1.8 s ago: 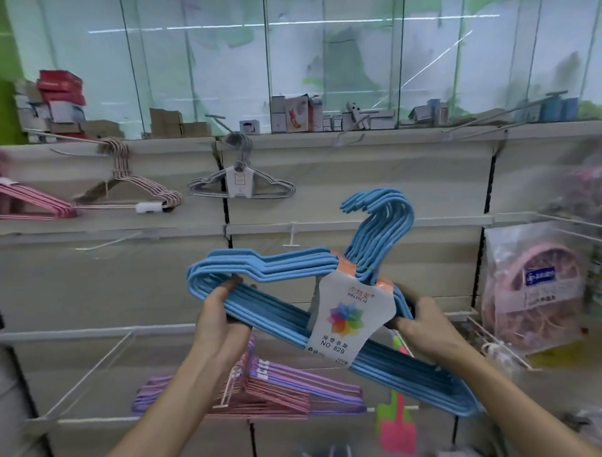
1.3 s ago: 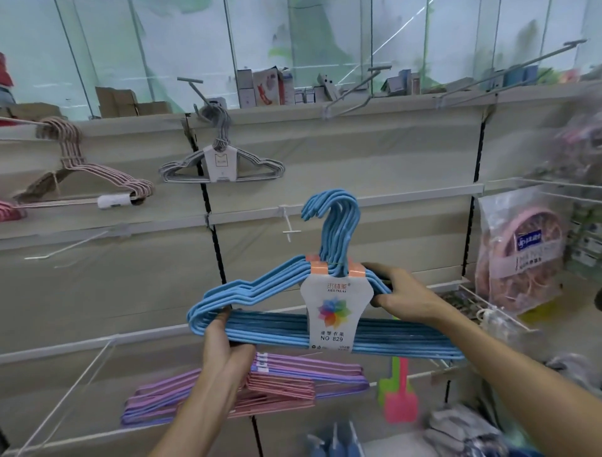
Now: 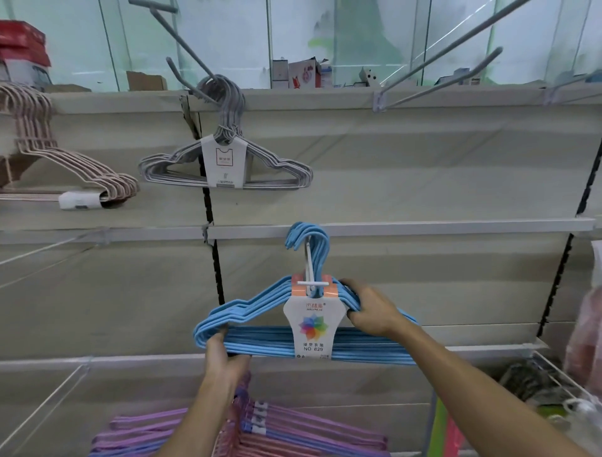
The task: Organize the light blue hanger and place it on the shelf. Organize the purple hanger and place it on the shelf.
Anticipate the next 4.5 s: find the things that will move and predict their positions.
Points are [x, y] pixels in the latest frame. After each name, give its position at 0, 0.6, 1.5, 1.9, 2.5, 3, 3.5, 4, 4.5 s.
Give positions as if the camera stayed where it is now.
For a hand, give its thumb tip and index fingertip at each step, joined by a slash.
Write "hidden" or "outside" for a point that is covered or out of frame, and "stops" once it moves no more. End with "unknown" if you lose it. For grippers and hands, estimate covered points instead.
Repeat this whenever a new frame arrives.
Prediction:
light blue hanger bundle: [313, 324] [304, 321] [306, 331] [329, 344] hidden hidden hidden hidden hidden
left hand: [233, 323]/[241, 318] [237, 320]/[238, 317] [315, 364]/[324, 366] outside outside outside outside outside outside
right hand: [351, 316]/[337, 286] [342, 320]/[336, 279] [404, 323]/[402, 299] outside unknown

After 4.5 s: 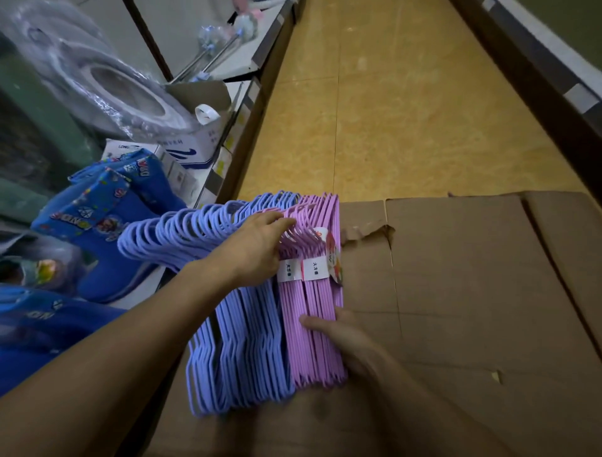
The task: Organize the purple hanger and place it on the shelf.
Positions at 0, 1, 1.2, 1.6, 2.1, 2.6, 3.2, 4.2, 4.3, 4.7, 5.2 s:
purple hanger bundle: [309, 278] [409, 273] [409, 270] [400, 274] [409, 234] [417, 231] hidden hidden hidden hidden hidden
left hand: [271, 244]/[291, 212] [374, 253]/[399, 220] [383, 250]/[399, 220] [371, 244]/[394, 217] [346, 228]/[327, 225] [324, 175]/[320, 189] unknown
right hand: [299, 323]/[306, 313] [406, 321]/[420, 272] [384, 320]/[436, 266] [399, 325]/[428, 277] [459, 287]/[452, 237] [463, 286]/[446, 240] unknown

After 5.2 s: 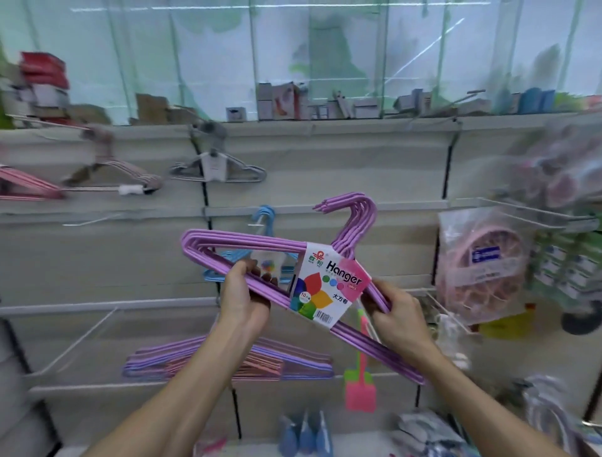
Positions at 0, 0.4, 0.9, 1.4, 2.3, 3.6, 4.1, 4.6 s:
purple hanger bundle: [325, 286] [178, 281] [92, 299] [88, 276] [91, 261] [105, 255] [94, 249] [94, 250]
left hand: [258, 263]/[261, 260] [118, 263]/[111, 264] [35, 291]/[32, 291] [12, 270]/[19, 270] [51, 264]/[55, 263] [87, 264]/[89, 259] [85, 269]/[90, 273] [106, 270]/[110, 267]
right hand: [363, 301]/[359, 283] [236, 292]/[232, 275] [156, 308]/[151, 282] [135, 276]/[133, 259] [138, 262]/[133, 243] [151, 262]/[146, 241] [141, 257]/[151, 243] [172, 258]/[181, 245]

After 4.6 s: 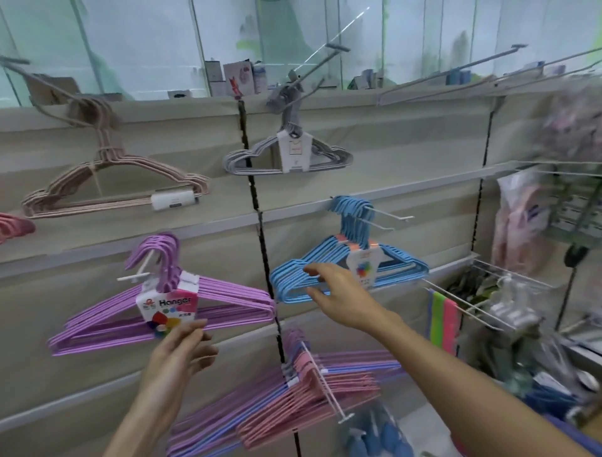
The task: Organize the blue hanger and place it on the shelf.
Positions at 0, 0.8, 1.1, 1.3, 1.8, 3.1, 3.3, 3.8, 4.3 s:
left hand: [199, 333]/[206, 325] outside outside outside outside outside outside [579, 456]/[579, 448] [574, 456]/[575, 448]
right hand: [307, 287]/[304, 265] outside outside outside outside outside outside outside outside

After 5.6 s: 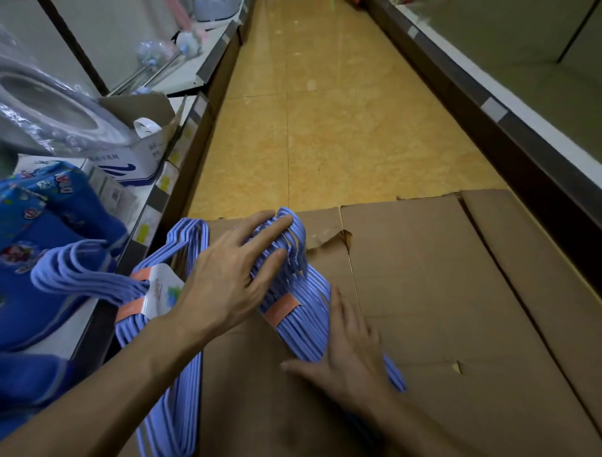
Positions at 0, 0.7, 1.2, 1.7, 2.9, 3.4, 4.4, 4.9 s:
periwinkle blue hanger bundle: [293, 303] [286, 293] [305, 305] [310, 275] hidden hidden hidden hidden
left hand: [280, 249]/[288, 214] [210, 245]/[212, 224] [242, 277]/[256, 291] [234, 244]/[248, 260] unknown
right hand: [281, 358]/[336, 278] [315, 359]/[338, 289] [349, 337]/[357, 275] [376, 303]/[356, 248] unknown

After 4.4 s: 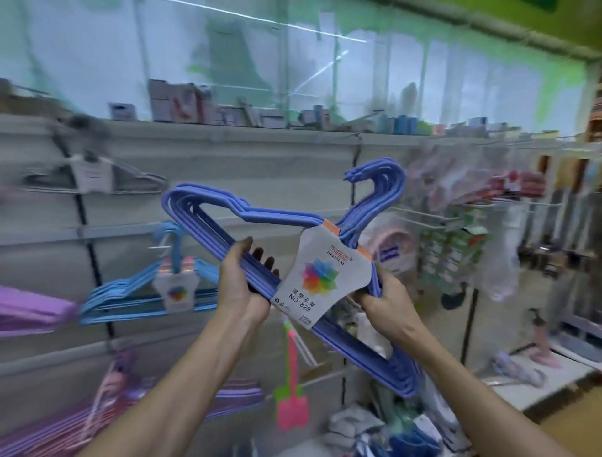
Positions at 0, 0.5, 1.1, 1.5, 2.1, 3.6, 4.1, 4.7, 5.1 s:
periwinkle blue hanger bundle: [320, 275] [10, 303] outside outside outside outside outside outside outside
left hand: [257, 239]/[260, 247] outside outside unknown
right hand: [353, 291]/[347, 264] [85, 311]/[73, 274] outside outside outside outside outside outside outside

